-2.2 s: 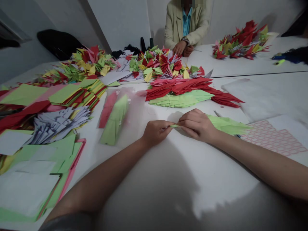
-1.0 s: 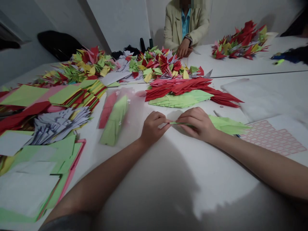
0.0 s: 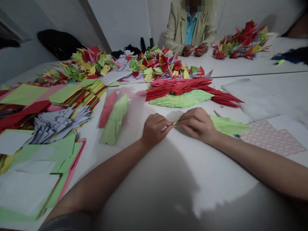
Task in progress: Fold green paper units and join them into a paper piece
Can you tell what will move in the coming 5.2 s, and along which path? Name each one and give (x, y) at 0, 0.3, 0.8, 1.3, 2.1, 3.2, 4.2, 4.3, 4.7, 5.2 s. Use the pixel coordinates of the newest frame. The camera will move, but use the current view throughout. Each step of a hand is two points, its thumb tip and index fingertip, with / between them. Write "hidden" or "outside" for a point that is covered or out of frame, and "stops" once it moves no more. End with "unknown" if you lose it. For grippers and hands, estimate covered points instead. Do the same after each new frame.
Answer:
folded green paper unit: (175, 124) (175, 124) (177, 120) (177, 113) (173, 115) (160, 118) (156, 112) stops
stack of folded green papers: (228, 126) (228, 126) (228, 126) (228, 126) (228, 126) (194, 121) (185, 127) (185, 127) (193, 125) (219, 120)
left hand: (173, 126)/(171, 126) (172, 126)/(172, 127) (169, 126)/(171, 126) (167, 121)/(165, 116) (171, 121)/(166, 124) (164, 119)/(166, 110) (178, 125)/(174, 128) (178, 127)/(173, 130) (176, 128)/(173, 130) (171, 120)/(167, 122)
right hand: (182, 126)/(179, 125) (179, 129)/(178, 128) (183, 125)/(181, 121) (186, 123)/(193, 103) (186, 116)/(182, 117) (193, 128)/(185, 111) (184, 135)/(172, 118) (183, 141)/(171, 118) (193, 128)/(196, 128) (212, 123)/(213, 120)

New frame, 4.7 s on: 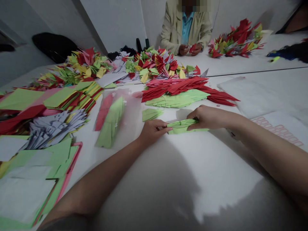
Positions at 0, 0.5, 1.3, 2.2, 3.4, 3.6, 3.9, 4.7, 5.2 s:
stack of folded green papers: (189, 126) (215, 119) (216, 122) stops
green paper crane: hidden (173, 119) (175, 123) (173, 122) (172, 132) (172, 132) (170, 131) (173, 128) (176, 123)
left hand: (172, 129)/(169, 131) (167, 121)/(163, 124) (165, 126)/(167, 121) (165, 125)/(167, 121) (171, 137)/(169, 138) (171, 136)/(170, 135) (171, 135)/(166, 138) (170, 136)/(173, 134) (170, 134)/(169, 134)
right hand: (188, 129)/(193, 128) (207, 123)/(209, 120) (184, 122)/(180, 120) (182, 123)/(180, 121) (177, 134)/(174, 132) (178, 133)/(174, 131) (175, 136)/(172, 135) (180, 133)/(177, 131) (185, 125)/(183, 123)

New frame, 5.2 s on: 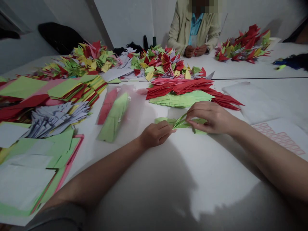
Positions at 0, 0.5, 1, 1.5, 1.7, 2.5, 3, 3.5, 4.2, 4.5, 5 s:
green paper crane: (180, 122) (178, 124) (178, 127) (177, 129) (178, 127) (176, 127) (176, 128) (177, 129) (178, 126) (177, 126) (179, 125)
right hand: (190, 124)/(188, 122) (187, 128)/(184, 126) (185, 128)/(181, 125) (184, 135)/(180, 133) (187, 130)/(185, 130) (182, 129)/(179, 127) (182, 130)/(178, 126) (182, 131)/(178, 129) (184, 128)/(181, 126) (182, 130)/(179, 127) (188, 125)/(185, 123)

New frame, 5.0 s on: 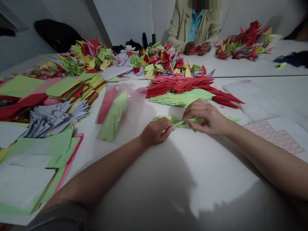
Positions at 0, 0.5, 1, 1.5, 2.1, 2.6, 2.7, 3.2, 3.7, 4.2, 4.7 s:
green paper crane: (180, 123) (179, 121) (177, 122) (173, 131) (174, 125) (179, 124) (179, 125) (177, 125) (175, 123) (174, 116) (175, 115)
left hand: (171, 128)/(173, 129) (170, 127)/(170, 126) (169, 125)/(169, 124) (175, 125)/(173, 129) (174, 124)/(171, 127) (174, 123)/(168, 133) (175, 124)/(168, 133) (172, 123)/(171, 129) (170, 121)/(169, 127) (175, 125)/(167, 129) (176, 127)/(173, 129)
right hand: (188, 123)/(185, 121) (188, 122)/(186, 119) (190, 116)/(187, 115) (177, 125)/(179, 124) (182, 116)/(182, 119) (181, 117)/(182, 121) (179, 119)/(180, 120) (185, 115)/(186, 116) (183, 116)/(185, 116) (178, 121)/(185, 126) (177, 122)/(184, 125)

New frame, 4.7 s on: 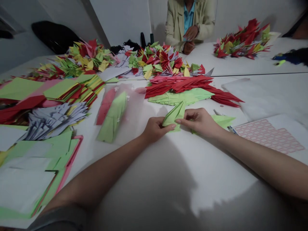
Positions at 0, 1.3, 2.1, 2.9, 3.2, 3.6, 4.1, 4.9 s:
green paper crane: (174, 116) (173, 117) (175, 120) (173, 119) (173, 120) (177, 121) (180, 120) (176, 120)
left hand: (176, 127)/(173, 129) (175, 127)/(172, 127) (175, 131)/(172, 133) (170, 120)/(171, 118) (171, 122)/(173, 121) (174, 127)/(176, 125) (170, 124)/(175, 122) (176, 127)/(173, 120)
right hand: (176, 122)/(184, 125) (178, 124)/(184, 128) (190, 108)/(188, 113) (183, 119)/(182, 114) (181, 124)/(179, 121) (182, 127)/(181, 125) (191, 121)/(191, 119) (189, 120)/(188, 118)

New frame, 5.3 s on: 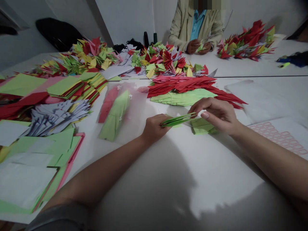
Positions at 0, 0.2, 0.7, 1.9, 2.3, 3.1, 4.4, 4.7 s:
green paper crane: (178, 120) (178, 120) (181, 129) (184, 122) (183, 124) (185, 123) (181, 121) (176, 117)
left hand: (174, 123)/(173, 125) (172, 124)/(173, 125) (172, 127)/(176, 128) (177, 130)/(167, 136) (180, 133)/(171, 137) (181, 134)/(176, 138) (176, 125)/(174, 124) (172, 121)/(172, 122)
right hand: (199, 117)/(196, 116) (195, 120)/(195, 117) (184, 130)/(179, 129) (186, 127)/(187, 126) (184, 129)/(185, 127) (194, 120)/(192, 121) (187, 123)/(186, 122) (185, 121)/(186, 121)

